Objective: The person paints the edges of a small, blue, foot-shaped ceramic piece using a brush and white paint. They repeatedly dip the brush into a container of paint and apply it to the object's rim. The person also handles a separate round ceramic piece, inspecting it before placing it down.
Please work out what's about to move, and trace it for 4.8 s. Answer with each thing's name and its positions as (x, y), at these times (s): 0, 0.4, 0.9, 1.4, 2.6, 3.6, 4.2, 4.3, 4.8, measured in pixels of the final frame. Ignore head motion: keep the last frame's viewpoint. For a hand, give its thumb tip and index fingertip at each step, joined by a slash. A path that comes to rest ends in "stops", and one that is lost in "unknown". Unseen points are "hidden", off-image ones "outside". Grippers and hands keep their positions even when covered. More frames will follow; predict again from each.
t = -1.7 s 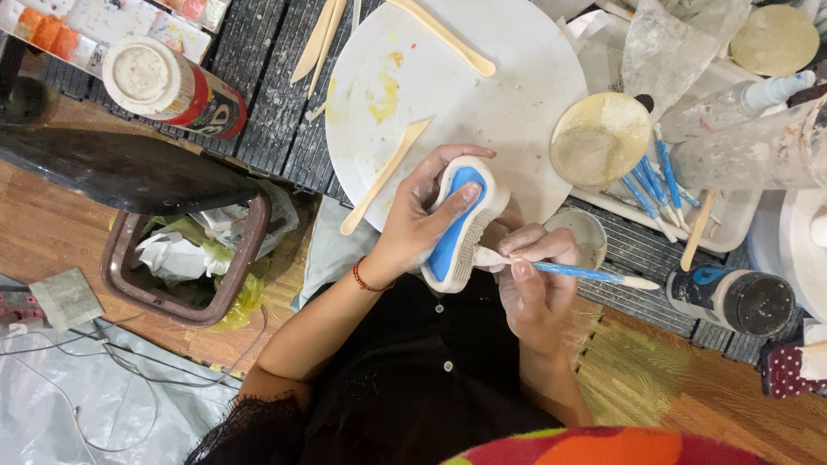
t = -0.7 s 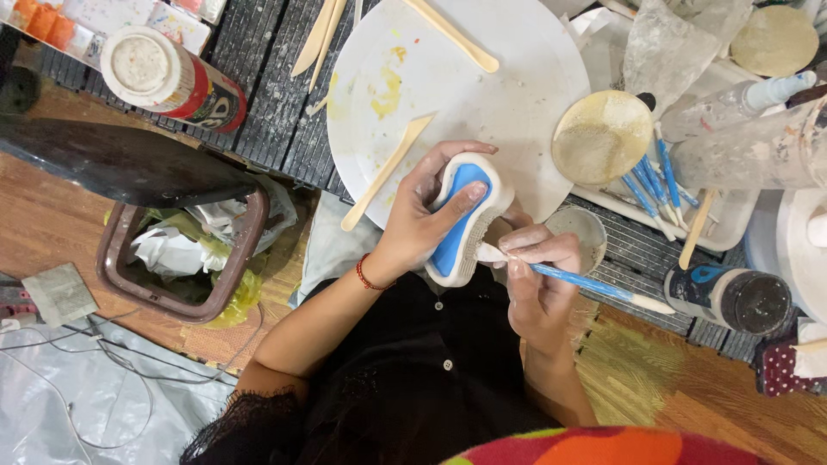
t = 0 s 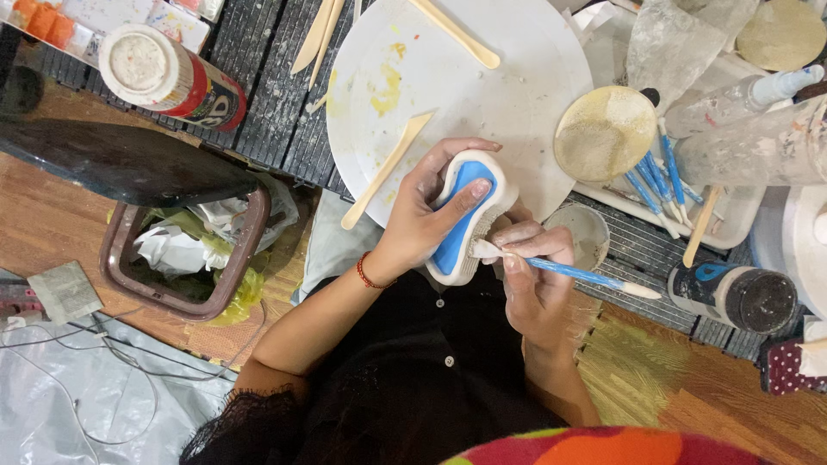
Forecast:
blue and white foot-shaped ceramic piece: (468, 217) (469, 218) (469, 220) (470, 223) (480, 223) (619, 229) (609, 229) stops
blue-handled sculpting tool with white tips: (566, 270) (563, 270) (575, 277) (576, 284) (574, 276) (659, 285) (647, 290) (651, 291) (662, 337)
left hand: (486, 188)/(488, 150) (488, 190)/(490, 151) (487, 190)/(493, 154) (488, 192)/(494, 156) (502, 198)/(505, 160) (630, 222)/(640, 181) (615, 221)/(631, 180) (615, 220)/(633, 179) (628, 212)/(642, 166)
right hand: (508, 256)/(519, 246) (508, 259)/(518, 248) (530, 265)/(534, 256) (523, 266)/(533, 256) (522, 259)/(533, 250) (622, 258)/(615, 266) (627, 262)/(615, 268) (630, 264)/(618, 269) (643, 307)/(634, 304)

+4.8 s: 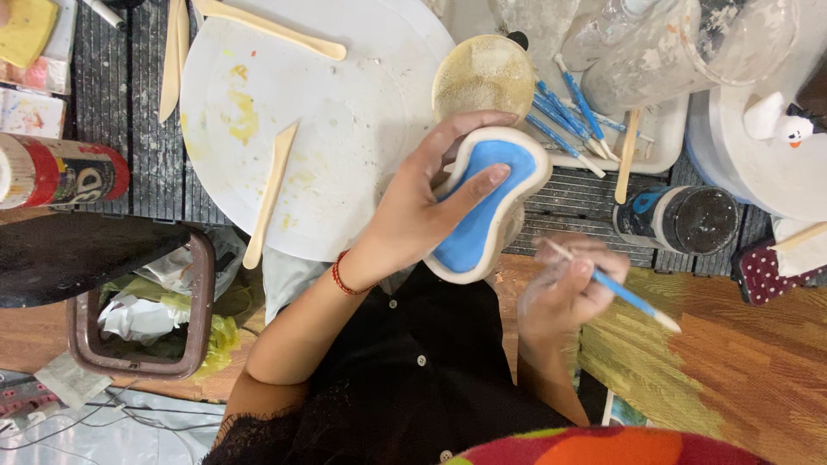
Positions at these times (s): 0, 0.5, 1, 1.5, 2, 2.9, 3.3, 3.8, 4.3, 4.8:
blue and white foot-shaped ceramic piece: (487, 204) (477, 217) (476, 224) (475, 229) stops
blue-handled sculpting tool with white tips: (612, 285) (600, 316) (595, 312) (584, 303) (579, 297) (592, 309) (582, 301) (578, 303) (584, 302) (585, 303)
left hand: (505, 177)/(508, 119) (488, 184)/(493, 131) (497, 199)/(502, 146) (494, 204)/(493, 152) (495, 198)/(484, 148) (496, 202)/(494, 155) (495, 203)/(485, 155) (497, 204)/(487, 156) (491, 197)/(484, 154) (495, 200)/(480, 156)
right hand: (586, 259)/(578, 256) (543, 287)/(561, 278) (527, 286)/(549, 275) (517, 283)/(531, 272) (518, 281)/(533, 270) (531, 287)/(531, 280) (521, 284)/(531, 274) (526, 291)/(530, 277) (540, 282)/(542, 271) (529, 285)/(536, 272)

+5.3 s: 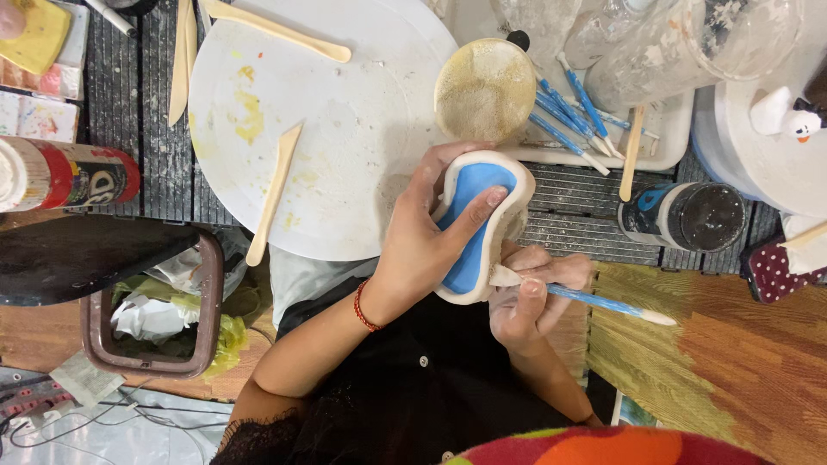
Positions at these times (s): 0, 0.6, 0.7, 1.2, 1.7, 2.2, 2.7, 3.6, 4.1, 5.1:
blue and white foot-shaped ceramic piece: (481, 227) (485, 221) (486, 220) (476, 204) (476, 203) (470, 204) (472, 220) (474, 214) (467, 205) (473, 201)
blue-handled sculpting tool with white tips: (584, 297) (579, 301) (581, 304) (615, 221) (605, 223) (599, 253) (633, 292) (610, 275) (617, 256) (622, 237)
left hand: (501, 197)/(484, 149) (503, 195)/(480, 146) (505, 194)/(482, 144) (485, 180)/(467, 127) (481, 180)/(467, 124) (475, 174)/(463, 124) (475, 188)/(472, 136) (479, 187)/(468, 139) (472, 177)/(456, 129) (483, 176)/(470, 126)
right hand: (533, 281)/(538, 270) (540, 281)/(547, 265) (543, 275)/(549, 260) (567, 209)/(558, 224) (567, 208)/(557, 216) (564, 228)/(562, 229) (581, 261)/(596, 253) (549, 213)/(567, 218) (535, 206)/(553, 214) (539, 213)/(552, 219)

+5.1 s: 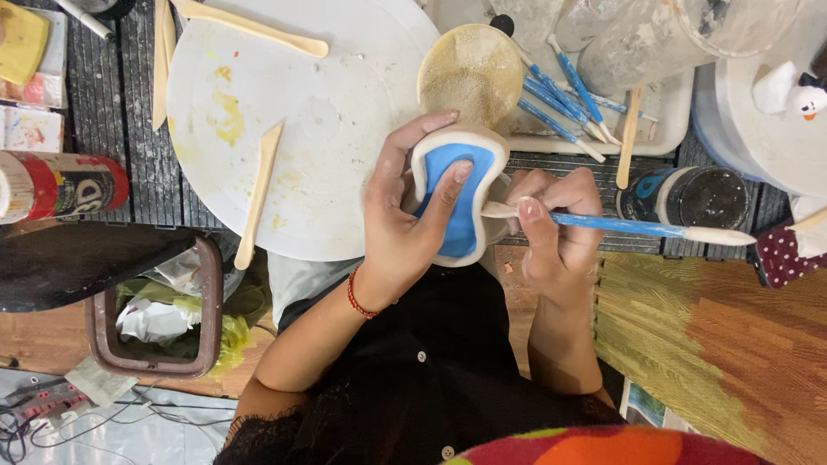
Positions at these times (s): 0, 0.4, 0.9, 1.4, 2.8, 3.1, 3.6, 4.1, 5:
blue and white foot-shaped ceramic piece: (457, 195) (462, 196) (465, 197) (465, 198) (415, 184) (417, 185) (414, 187) (416, 194) (424, 217)
blue-handled sculpting tool with white tips: (614, 225) (618, 224) (621, 232) (619, 238) (579, 233) (584, 235) (591, 245) (589, 231) (595, 315)
left hand: (466, 169)/(449, 117) (470, 170)/(453, 120) (473, 173)/(457, 121) (473, 173)/(453, 124) (414, 156)/(387, 105) (415, 157)/(389, 108) (411, 149)/(390, 101) (409, 157)/(395, 107) (423, 179)/(406, 129)
right hand: (526, 203)/(541, 209) (528, 206)/(546, 211) (535, 210)/(550, 215) (538, 218)/(551, 221) (543, 216)/(539, 221) (545, 215)/(547, 218) (557, 221)/(553, 229) (560, 209)/(552, 221) (519, 255)/(551, 246)

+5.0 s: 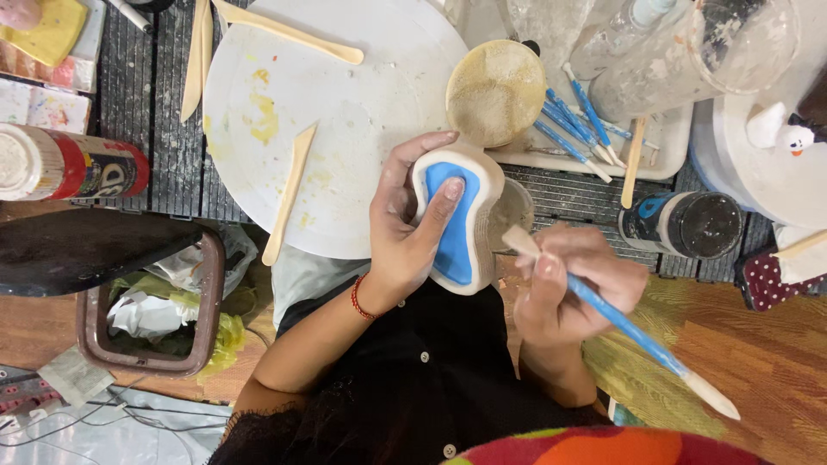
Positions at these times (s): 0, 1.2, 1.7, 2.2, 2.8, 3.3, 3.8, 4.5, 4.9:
blue and white foot-shaped ceramic piece: (456, 218) (459, 211) (480, 212) (485, 213) (467, 203) (463, 214) (462, 214) (475, 232) (487, 238)
blue-handled sculpting tool with white tips: (615, 316) (605, 290) (621, 298) (616, 318) (625, 279) (602, 253) (605, 261) (614, 263) (602, 268)
left hand: (459, 183)/(447, 136) (463, 181)/(448, 136) (487, 181)/(475, 138) (489, 183)/(477, 138) (467, 166)/(455, 124) (466, 168)/(467, 129) (465, 169)/(468, 131) (479, 181)/(496, 149) (492, 189)/(508, 151)
right hand: (547, 258)/(574, 253) (510, 236)/(533, 244) (532, 248)/(553, 253) (538, 263)/(563, 267) (566, 245)/(574, 252) (565, 225)/(563, 235) (574, 229)/(573, 235) (558, 225)/(569, 224) (568, 235)/(567, 231)

